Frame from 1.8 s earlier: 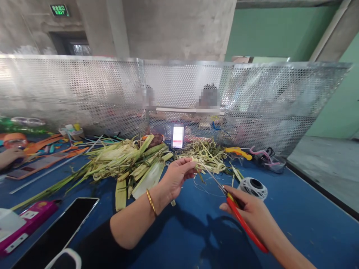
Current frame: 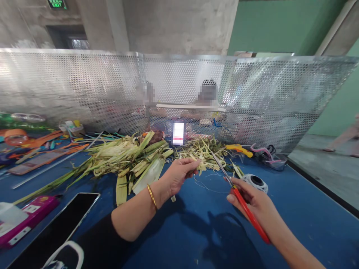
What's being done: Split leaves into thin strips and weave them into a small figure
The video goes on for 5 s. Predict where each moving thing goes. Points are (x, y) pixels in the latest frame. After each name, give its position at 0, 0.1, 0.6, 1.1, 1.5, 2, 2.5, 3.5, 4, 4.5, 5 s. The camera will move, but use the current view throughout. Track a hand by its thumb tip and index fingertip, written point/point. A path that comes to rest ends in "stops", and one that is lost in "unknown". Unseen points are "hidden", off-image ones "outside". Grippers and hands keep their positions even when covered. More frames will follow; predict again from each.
red and yellow scissors: (237, 193) (238, 193) (237, 203) (237, 203) (229, 206) (221, 219) (227, 255) stops
small woven leaf figure: (200, 167) (201, 169) (202, 177) (202, 177) (200, 163) (202, 169) (206, 189) (211, 212) (213, 208) (214, 205) (205, 194)
left hand: (202, 163)/(200, 167) (204, 165)/(204, 170) (204, 174)/(207, 180) (205, 174)/(206, 181) (200, 166)/(197, 163) (200, 166)/(199, 168) (208, 189)/(208, 190) (227, 218)/(217, 219) (225, 213)/(218, 222) (225, 214)/(220, 219) (212, 204)/(211, 201)
right hand: (226, 193)/(225, 181) (227, 196)/(225, 183) (225, 207)/(219, 193) (225, 206)/(222, 199) (224, 213)/(224, 196) (228, 221)/(217, 211) (223, 196)/(220, 187) (212, 205)/(217, 215) (213, 203)/(217, 214) (215, 199)/(216, 210) (200, 214)/(196, 212)

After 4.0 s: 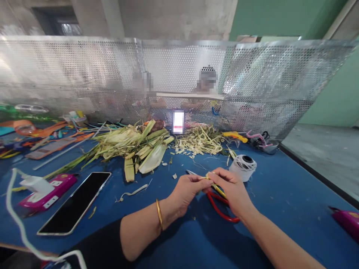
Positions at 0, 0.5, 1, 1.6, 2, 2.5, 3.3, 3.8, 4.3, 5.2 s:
small woven leaf figure: (207, 178) (208, 176) (201, 168) (197, 171) (199, 175) (196, 172) stops
left hand: (216, 180)/(211, 188) (216, 180)/(212, 186) (206, 174)/(206, 174) (208, 171)/(203, 180) (206, 169)/(200, 179) (204, 171)/(196, 179) (207, 175)/(200, 178) (208, 175)/(201, 180) (208, 172)/(201, 179) (204, 173)/(202, 179)
right hand: (207, 173)/(210, 183) (209, 170)/(210, 180) (196, 181)/(193, 182) (200, 182)/(204, 192) (202, 184)/(206, 193) (204, 176)/(203, 188) (202, 182)/(205, 188) (210, 175)/(211, 182) (200, 181)/(205, 190) (206, 183)/(206, 187)

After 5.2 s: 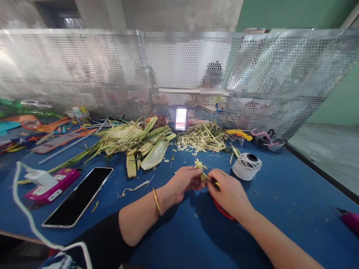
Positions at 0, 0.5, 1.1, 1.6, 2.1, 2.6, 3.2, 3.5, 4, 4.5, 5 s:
small woven leaf figure: (199, 167) (199, 167) (197, 168) (200, 164) (200, 164) (201, 166) (199, 164) (198, 164) (200, 164) (192, 158) (198, 164)
left hand: (207, 171)/(204, 177) (208, 174)/(201, 177) (211, 175)/(204, 178) (209, 170)/(201, 177) (210, 171)/(201, 177) (211, 173)/(202, 178) (206, 171)/(198, 176) (203, 171)/(197, 176) (203, 170)/(198, 178) (198, 163)/(193, 170) (204, 168)/(199, 175)
right hand: (209, 181)/(209, 184) (212, 177)/(212, 181) (210, 178)/(208, 182) (209, 175)/(207, 181) (208, 179)/(208, 185) (211, 176)/(210, 181) (215, 176)/(213, 181) (213, 176)/(212, 182) (207, 174)/(207, 180) (214, 172)/(214, 180) (201, 178)/(207, 187)

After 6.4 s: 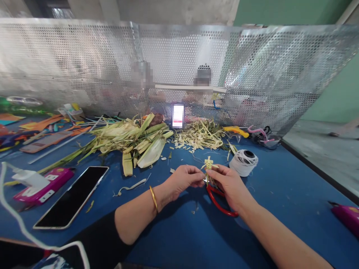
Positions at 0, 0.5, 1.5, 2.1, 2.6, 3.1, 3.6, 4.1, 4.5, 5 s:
small woven leaf figure: (209, 166) (209, 166) (202, 171) (199, 168) stops
left hand: (209, 176)/(205, 180) (209, 176)/(205, 179) (210, 174)/(202, 174) (207, 172)/(204, 172) (208, 173)/(203, 173) (208, 172)/(205, 175) (208, 170)/(205, 175) (209, 168)/(205, 174) (205, 166)/(206, 170) (206, 164)/(204, 171)
right hand: (205, 171)/(207, 171) (205, 170)/(208, 171) (199, 179)/(203, 170) (200, 177)/(202, 169) (200, 178)/(203, 169) (199, 181)/(201, 173) (198, 182)/(200, 173) (198, 182)/(200, 173) (200, 180)/(201, 172) (201, 179)/(201, 170)

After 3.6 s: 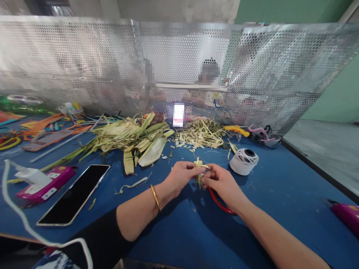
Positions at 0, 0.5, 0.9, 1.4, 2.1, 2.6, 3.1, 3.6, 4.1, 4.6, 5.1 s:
small woven leaf figure: (199, 166) (198, 166) (200, 168) (199, 167) (197, 165) (199, 163) (198, 162) (198, 162) (191, 157) (207, 182) (209, 178)
left hand: (209, 169)/(206, 174) (210, 166)/(206, 173) (206, 164)/(207, 168) (207, 162)/(205, 169) (204, 163)/(199, 169) (208, 169)/(202, 172) (209, 171)/(199, 172) (204, 169)/(199, 173) (199, 163)/(194, 167) (209, 185)/(205, 190) (214, 181)/(210, 183)
right hand: (199, 180)/(201, 172) (199, 180)/(201, 171) (201, 178)/(202, 171) (202, 178)/(201, 169) (207, 165)/(205, 168) (202, 177)/(203, 177) (206, 174)/(207, 176) (202, 174)/(205, 178) (209, 168)/(211, 173) (204, 173)/(206, 170) (208, 169)/(209, 165)

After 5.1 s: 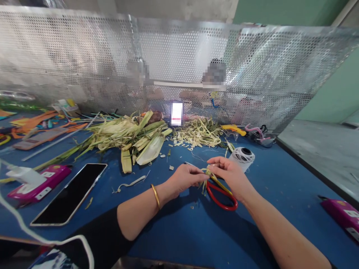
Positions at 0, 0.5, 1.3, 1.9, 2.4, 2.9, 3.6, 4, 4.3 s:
red and yellow scissors: (217, 188) (217, 188) (217, 188) (214, 185) (211, 177) (214, 175) (216, 190) stops
broad pale green corn husk: (150, 150) (150, 150) (150, 150) (150, 150) (150, 150) (148, 153) (204, 159) (200, 158) (200, 158)
left hand: (212, 179)/(208, 181) (211, 177)/(208, 179) (185, 150)/(185, 153) (172, 140)/(174, 142) (153, 141)/(150, 143) (158, 146)/(154, 148) (206, 167)/(202, 165) (200, 165)/(197, 167) (202, 171)/(201, 167)
right hand: (207, 167)/(207, 164) (210, 165)/(210, 167) (224, 151)/(216, 148) (219, 187)/(212, 176) (216, 179)/(212, 170) (215, 175)/(216, 171) (204, 171)/(203, 167) (204, 170)/(206, 170) (205, 169)/(208, 168)

